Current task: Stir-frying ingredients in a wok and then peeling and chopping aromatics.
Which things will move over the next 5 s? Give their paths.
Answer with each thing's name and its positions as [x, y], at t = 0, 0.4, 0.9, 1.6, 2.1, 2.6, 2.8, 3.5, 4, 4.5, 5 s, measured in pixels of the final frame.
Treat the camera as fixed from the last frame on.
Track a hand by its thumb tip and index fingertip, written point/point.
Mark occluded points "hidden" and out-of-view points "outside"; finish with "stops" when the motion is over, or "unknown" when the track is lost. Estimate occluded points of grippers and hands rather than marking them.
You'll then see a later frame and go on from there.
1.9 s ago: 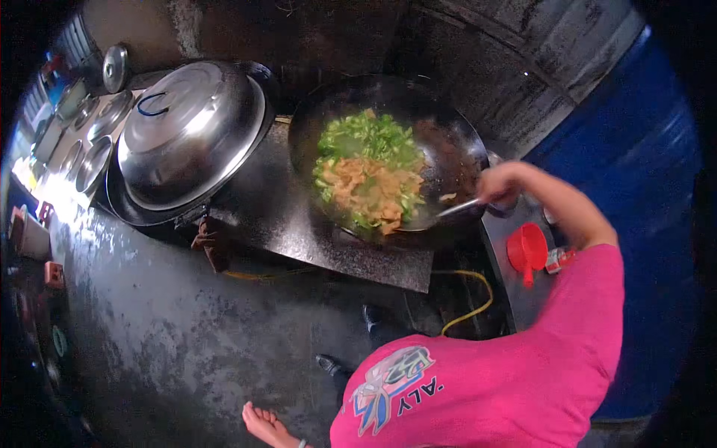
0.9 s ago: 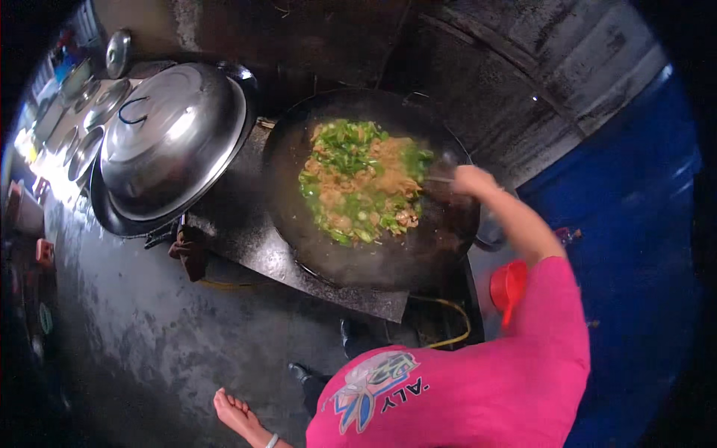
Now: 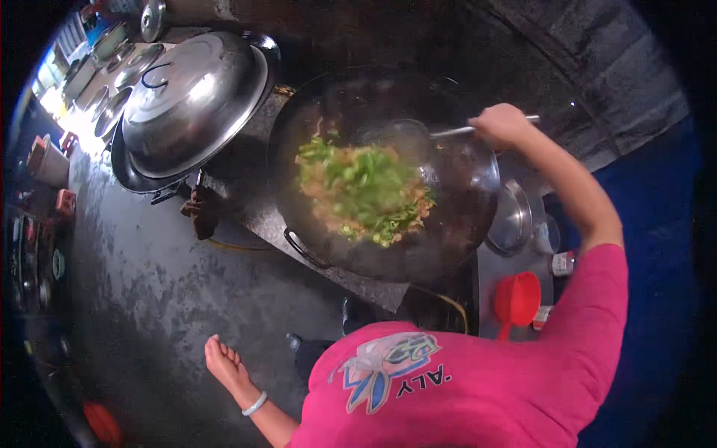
metal wok spatula: [439, 134] [426, 198] [453, 177] [440, 250] stops
white and blue seasoning bag: hidden hidden hidden [572, 274] [544, 237] [552, 231] [575, 237] [415, 328] [487, 222] [474, 200] [458, 125]
left hand: [211, 340]/[216, 339] [215, 354]/[220, 353] [198, 332]/[204, 331] [269, 267]/[272, 288] [303, 314]/[308, 334] [315, 345]/[326, 355] [364, 330]/[369, 329] [392, 359]/[392, 325] [233, 342]/[233, 328] [207, 360]/[207, 351] [205, 363]/[206, 356]
right hand: [483, 137]/[484, 130] [435, 204]/[442, 203] [479, 208]/[476, 192] [516, 329]/[519, 323] [543, 254]/[544, 251] [564, 225]/[561, 230] [598, 245]/[593, 252] [412, 357]/[409, 340] [487, 248]/[491, 238] [476, 220]/[480, 209] [461, 136]/[468, 131]

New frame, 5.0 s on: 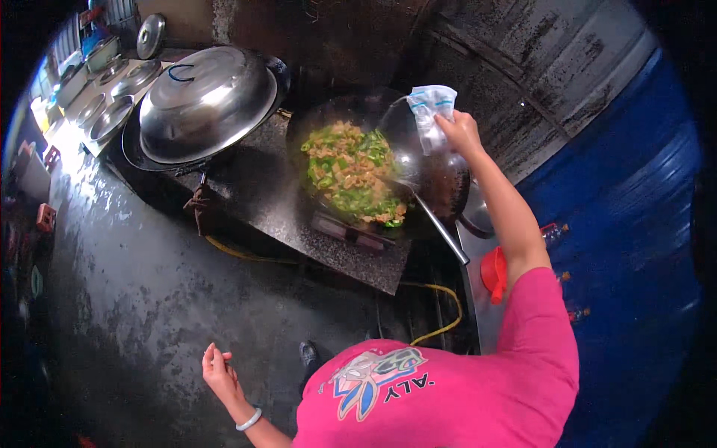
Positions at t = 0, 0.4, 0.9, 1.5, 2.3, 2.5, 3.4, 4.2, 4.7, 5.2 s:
white and blue seasoning bag: [432, 116] [450, 98] [416, 95] [461, 164] [525, 221] [529, 223] [524, 228] stops
sauce bottle with red handle and white label: [562, 278] [562, 278] [562, 278] [562, 278] [562, 278] [562, 278] [530, 288] [542, 251] stops
red seasoning tub: [548, 294] [548, 294] [548, 294] [548, 294] [548, 294] [548, 294] [548, 294] [539, 297] [528, 288] [523, 291]
round red lid with label: [555, 292] [555, 292] [555, 292] [555, 292] [555, 292] [555, 292] [555, 292] [551, 294] [540, 282] [547, 287]
left hand: [213, 350]/[213, 344] [215, 351]/[213, 346] [213, 350]/[211, 344] [218, 339]/[216, 333] [318, 283]/[316, 284] [335, 282]/[334, 288] [381, 265]/[378, 270] [370, 272]/[367, 278] [397, 273]/[395, 277] [413, 282]/[411, 287]
right hand: [437, 119]/[441, 119] [448, 100]/[454, 103] [418, 100]/[423, 102] [465, 178]/[464, 173] [527, 221]/[524, 217] [529, 224]/[526, 228] [514, 299]/[525, 302] [540, 291]/[540, 293] [523, 291]/[539, 278] [538, 290]/[540, 286]

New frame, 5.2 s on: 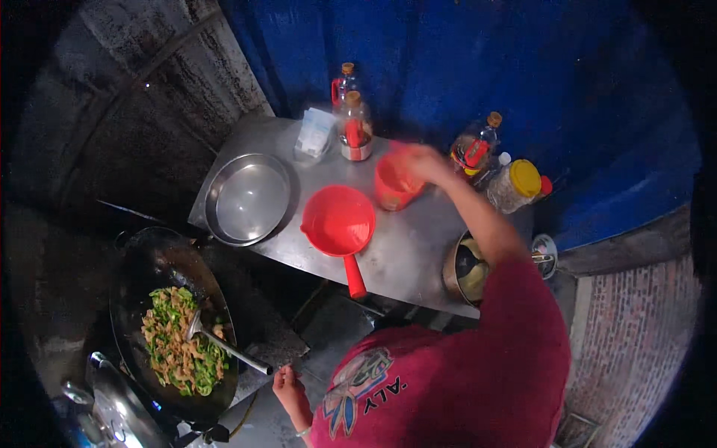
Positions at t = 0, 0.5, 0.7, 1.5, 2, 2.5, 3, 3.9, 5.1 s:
red seasoning tub: [395, 183] [395, 183] [406, 170] [149, 286] [142, 309] [184, 237] [422, 152] [416, 148] [416, 148]
round red lid with label: [408, 157] [434, 209] [426, 220] [426, 220] [426, 220] [426, 220] [426, 220] [422, 166] [416, 145]
left hand: [288, 367]/[293, 372] [288, 373]/[293, 373] [288, 379]/[292, 377] [292, 435]/[292, 432] [301, 446]/[302, 443] [289, 431]/[290, 430] [278, 394]/[281, 393] [284, 383]/[288, 382] [287, 428]/[294, 427]
right hand: [405, 165]/[405, 150] [421, 177]/[421, 176] [428, 164]/[429, 169] [152, 282]/[145, 279] [140, 304]/[134, 302] [195, 213]/[197, 210] [438, 141]/[438, 144] [438, 159]/[435, 161] [256, 348]/[239, 329]

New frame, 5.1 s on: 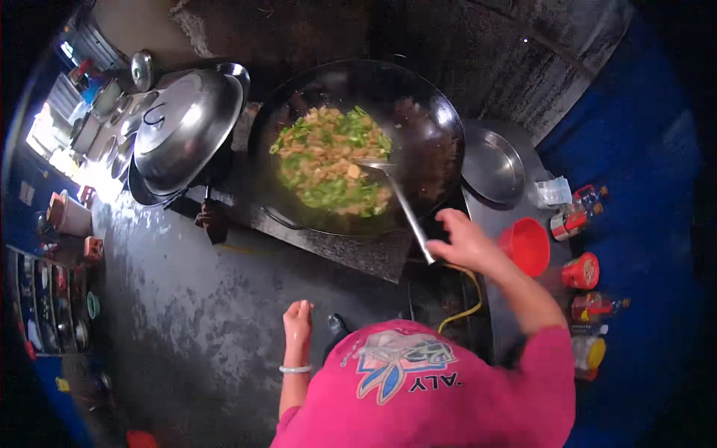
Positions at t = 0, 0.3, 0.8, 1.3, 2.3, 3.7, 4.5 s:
metal wok spatula: [403, 203] [406, 170] [441, 174] [379, 136] [384, 122] [403, 136] [362, 106]
left hand: [305, 302]/[311, 309] [251, 326]/[257, 330] [243, 322]/[248, 325] [243, 324]/[248, 327] [250, 316]/[256, 319] [248, 313]/[255, 317] [253, 310]/[258, 314]
right hand: [440, 239]/[445, 215] [435, 201]/[440, 182] [483, 159]/[493, 163] [394, 147]/[402, 142] [405, 133]/[410, 127] [417, 133]/[421, 130] [391, 99]/[396, 95]

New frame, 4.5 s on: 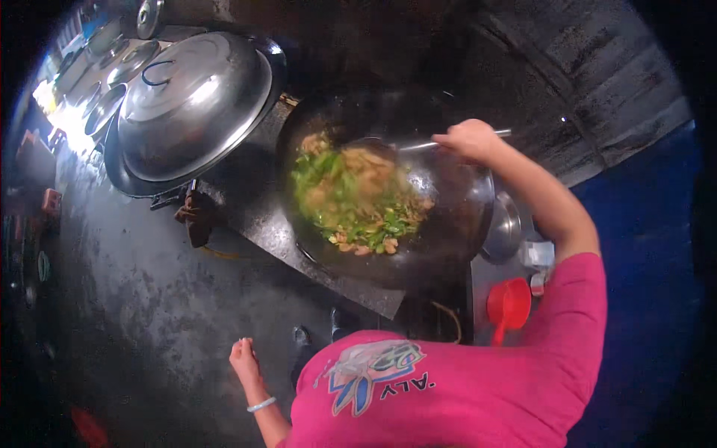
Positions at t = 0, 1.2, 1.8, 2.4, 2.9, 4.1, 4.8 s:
metal wok spatula: [417, 147] [486, 236] [461, 244] [384, 184] [497, 209] [412, 99] [507, 215]
left hand: [245, 339]/[251, 343] [236, 347]/[241, 351] [234, 345]/[240, 348] [233, 359]/[238, 360] [235, 335]/[240, 337] [239, 360]/[245, 360] [230, 348]/[235, 351]
right hand: [449, 151]/[452, 146] [505, 222]/[511, 225] [493, 230]/[499, 239] [386, 187]/[380, 192] [517, 209]/[521, 211] [430, 108]/[434, 106] [524, 204]/[534, 206]

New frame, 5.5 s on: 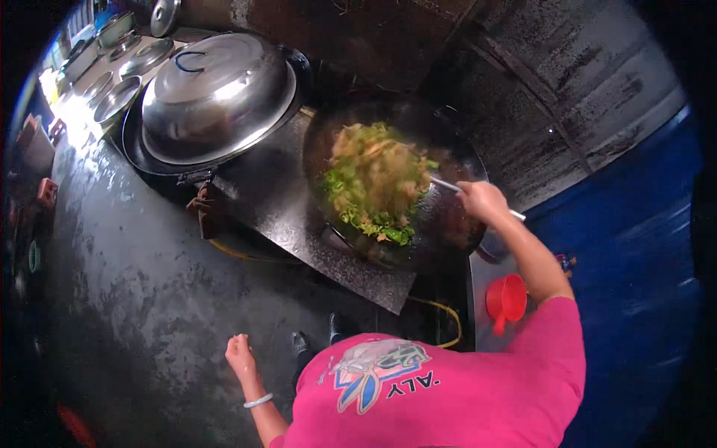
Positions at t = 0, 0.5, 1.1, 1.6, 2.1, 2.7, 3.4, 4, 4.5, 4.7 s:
metal wok spatula: [444, 184] [419, 217] [436, 141] [450, 223] [445, 215] hidden hidden hidden hidden hidden
left hand: [243, 335]/[248, 339] [238, 354]/[243, 358] [242, 354]/[247, 358] [241, 348]/[243, 350] [251, 380]/[258, 385] [232, 442]/[236, 438] outside unknown
right hand: [459, 195]/[462, 193] [424, 220]/[431, 223] [453, 156]/[456, 153] [481, 246]/[470, 225] [461, 239]/[461, 224] [261, 359]/[267, 353] [128, 425]/[123, 423] unknown

